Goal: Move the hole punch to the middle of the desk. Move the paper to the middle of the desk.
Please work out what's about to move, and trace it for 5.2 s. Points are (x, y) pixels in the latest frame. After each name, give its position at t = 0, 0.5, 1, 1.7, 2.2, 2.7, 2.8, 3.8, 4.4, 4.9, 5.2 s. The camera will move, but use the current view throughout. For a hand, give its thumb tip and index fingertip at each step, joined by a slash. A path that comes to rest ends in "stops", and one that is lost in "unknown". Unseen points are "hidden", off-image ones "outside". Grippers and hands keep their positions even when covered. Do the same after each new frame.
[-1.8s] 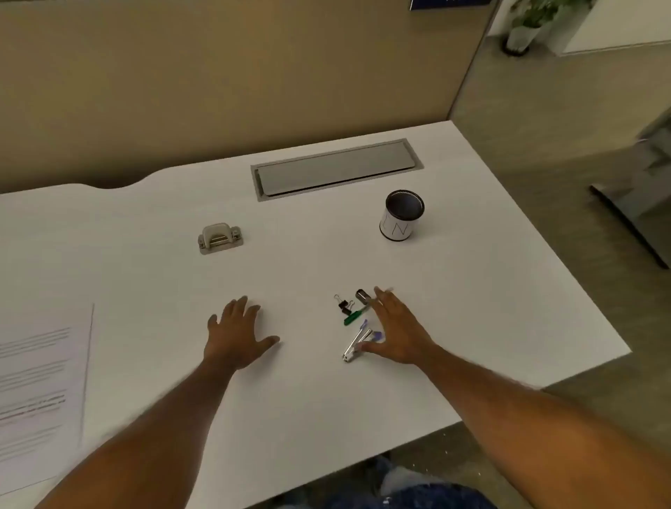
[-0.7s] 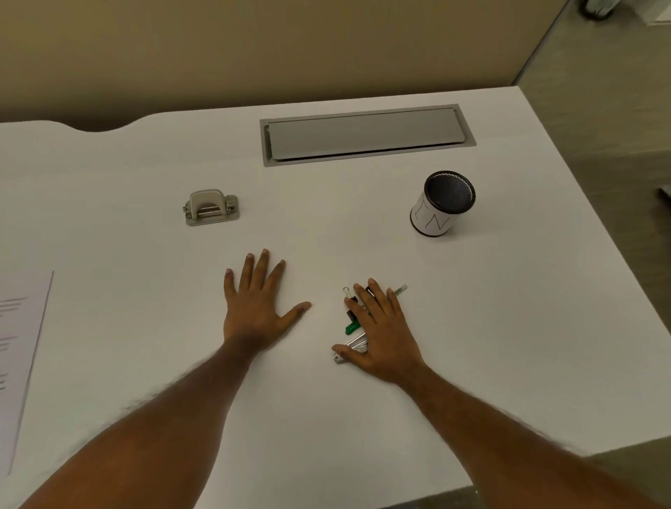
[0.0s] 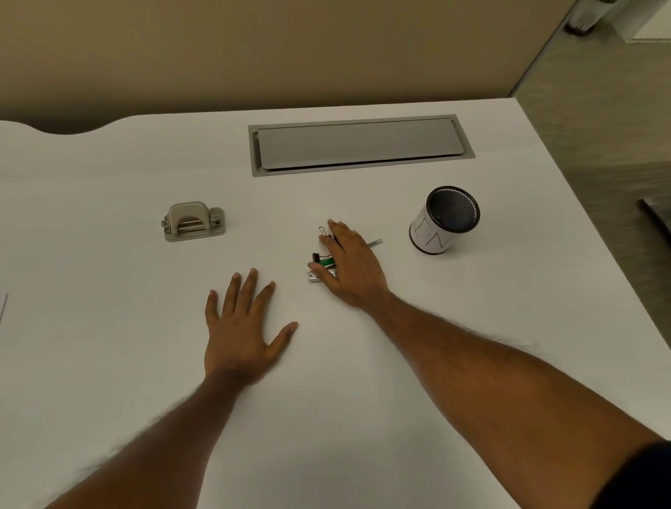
bunch of stationery (stapler, pen, binder clips): (327, 260) (315, 233) (315, 234) (325, 225) stops
stack of printed paper: (2, 304) (2, 304) (2, 304) (2, 304) (2, 304) (2, 304) (2, 304) (2, 304) outside outside outside
left hand: (289, 321)/(268, 283) (288, 319)/(269, 283) (287, 318)/(269, 283) (290, 325)/(268, 285) (244, 398)/(220, 346) (156, 428)/(134, 376) (129, 430)/(109, 379) outside outside outside outside
right hand: (314, 263)/(325, 237) (297, 236)/(313, 207) (303, 243)/(316, 211) (314, 310)/(328, 266) (304, 369)/(320, 314) (238, 407)/(256, 349) (206, 413)/(225, 353) outside outside outside outside

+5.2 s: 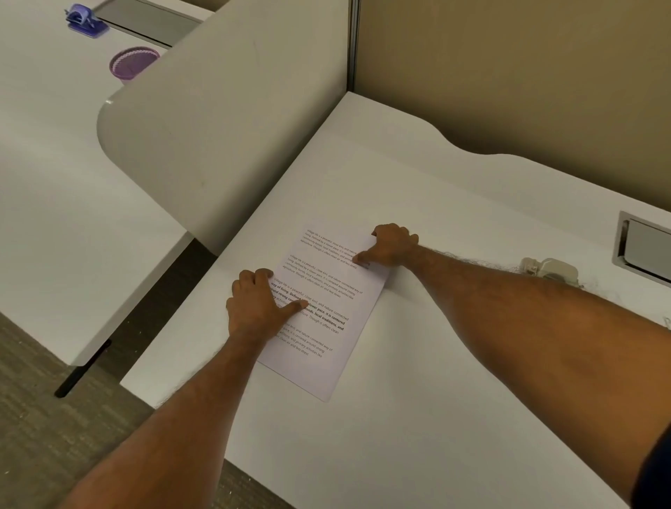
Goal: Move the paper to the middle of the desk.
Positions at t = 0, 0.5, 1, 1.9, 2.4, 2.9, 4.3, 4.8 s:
stack of printed paper: (320, 300) (321, 301) (330, 304) (425, 312) (475, 342) (502, 349) (512, 329) (513, 325)
left hand: (307, 299)/(269, 272) (307, 300)/(269, 272) (299, 305)/(262, 277) (355, 306)/(354, 307) (413, 326)/(417, 311) (451, 320)/(459, 311) (468, 287)/(480, 282) (469, 284)/(476, 278)
right hand: (352, 259)/(372, 242) (375, 247)/(369, 245) (398, 269)/(391, 264) (512, 329)/(505, 319) (566, 369)/(558, 363) (606, 379)/(599, 379) (611, 365)/(607, 364) (614, 355)/(608, 359)

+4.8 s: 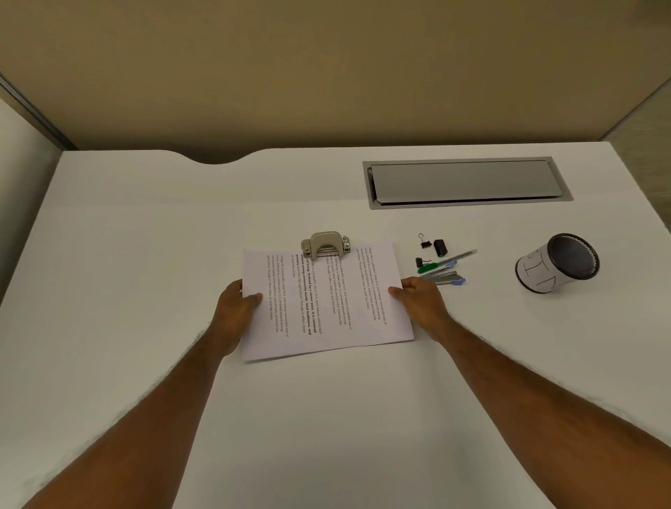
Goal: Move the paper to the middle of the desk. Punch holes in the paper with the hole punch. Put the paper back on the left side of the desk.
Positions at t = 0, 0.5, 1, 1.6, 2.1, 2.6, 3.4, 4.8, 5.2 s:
stack of printed paper: (325, 300) (323, 301) (330, 299) (329, 300) (330, 300) (330, 299) (329, 335) (367, 345) (382, 341)
left hand: (257, 294)/(262, 285) (258, 296)/(262, 285) (264, 295)/(266, 285) (262, 296)/(264, 285) (262, 295)/(264, 284) (263, 295)/(264, 284) (262, 340)/(266, 323) (310, 338)/(311, 324) (327, 353)/(325, 333)
right hand: (391, 287)/(393, 290) (340, 238)/(347, 239) (320, 238)/(330, 233) (319, 237)/(347, 237) (318, 237)/(346, 237) (321, 230)/(341, 221) (403, 333)/(413, 326) (420, 344)/(422, 329) (426, 339)/(446, 307)

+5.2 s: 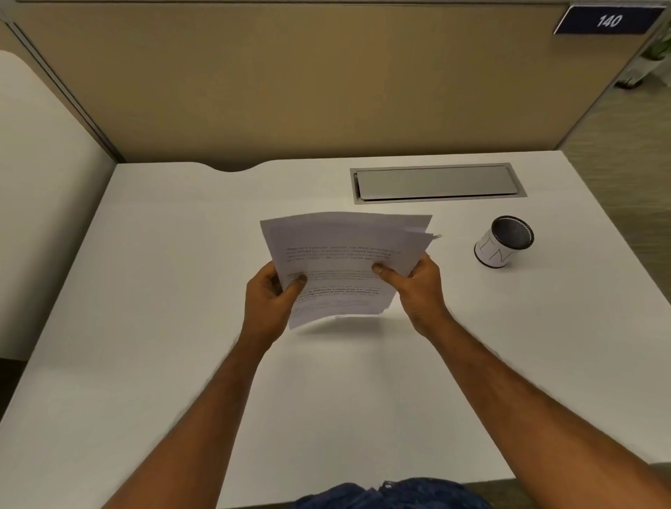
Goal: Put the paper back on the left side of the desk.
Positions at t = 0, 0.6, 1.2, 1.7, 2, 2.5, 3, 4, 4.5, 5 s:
stack of printed paper: (342, 269) (342, 286) (346, 266) (350, 266) (343, 261) (330, 266) (342, 289) (350, 251) (323, 264) (270, 294)
left hand: (304, 277)/(302, 262) (308, 288)/(302, 271) (317, 282)/(297, 260) (324, 282)/(311, 260) (309, 268)/(308, 260) (291, 278)/(272, 263) (298, 292)/(297, 282) (309, 271)/(313, 260) (266, 288)/(275, 285) (224, 322)/(230, 315)
right hand: (373, 267)/(386, 245) (372, 275)/(381, 258) (372, 269)/(385, 246) (370, 277)/(377, 261) (376, 271)/(385, 253) (370, 251)/(362, 250) (350, 277)/(345, 273) (391, 264)/(387, 250) (360, 289)/(358, 275) (301, 314)/(301, 298)

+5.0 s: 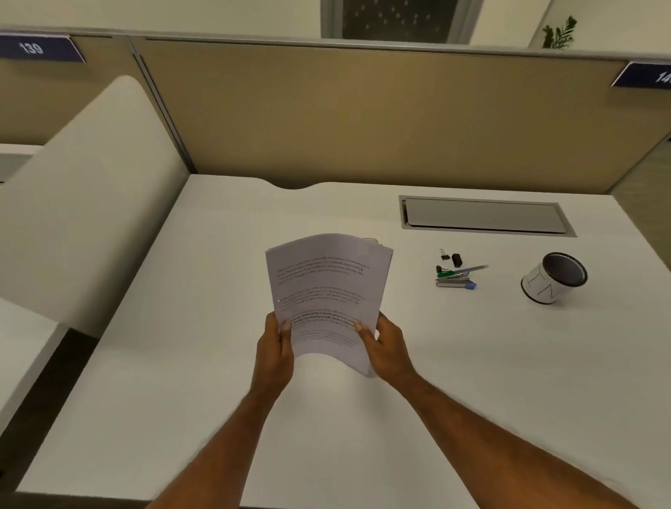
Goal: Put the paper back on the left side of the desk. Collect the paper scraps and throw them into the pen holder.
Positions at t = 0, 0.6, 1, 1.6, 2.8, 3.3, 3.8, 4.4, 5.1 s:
stack of printed paper: (328, 300) (268, 331) (227, 354) (198, 351) stops
left hand: (286, 321)/(292, 315) (222, 330)/(229, 333) (183, 351)/(186, 348) (156, 345)/(157, 343) (303, 367)/(281, 336) (381, 379)/(344, 334) (393, 341)/(365, 297) (399, 338)/(386, 292) (376, 365)/(354, 318)
right hand: (356, 322)/(356, 308) (302, 333)/(298, 322) (257, 354)/(265, 342) (232, 355)/(230, 357) (373, 354)/(369, 351) (429, 360)/(432, 341) (422, 343)/(428, 320) (423, 343)/(427, 321) (428, 335)/(432, 309)

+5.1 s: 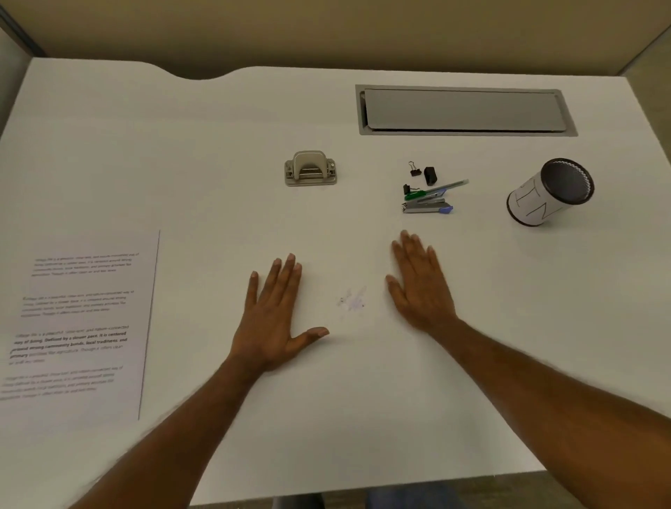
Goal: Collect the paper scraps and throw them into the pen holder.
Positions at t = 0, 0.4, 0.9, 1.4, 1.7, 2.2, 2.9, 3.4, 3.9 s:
small paper scraps: (353, 300) (343, 301) (333, 329) (345, 337) (343, 340) (346, 337) (347, 332) (356, 326) (350, 324)
left hand: (324, 325)/(294, 265) (307, 339)/(283, 278) (310, 341)/(282, 280) (357, 371)/(342, 303) (336, 365)/(313, 294) (316, 380)/(293, 308) (377, 370)/(334, 306) (333, 362)/(299, 290) (324, 359)/(296, 295)
right hand: (392, 277)/(397, 243) (338, 308)/(349, 258) (389, 304)/(400, 265) (377, 332)/(390, 291) (350, 354)/(349, 312) (343, 349)/(354, 329) (386, 326)/(388, 319) (343, 341)/(362, 322) (353, 333)/(358, 298)

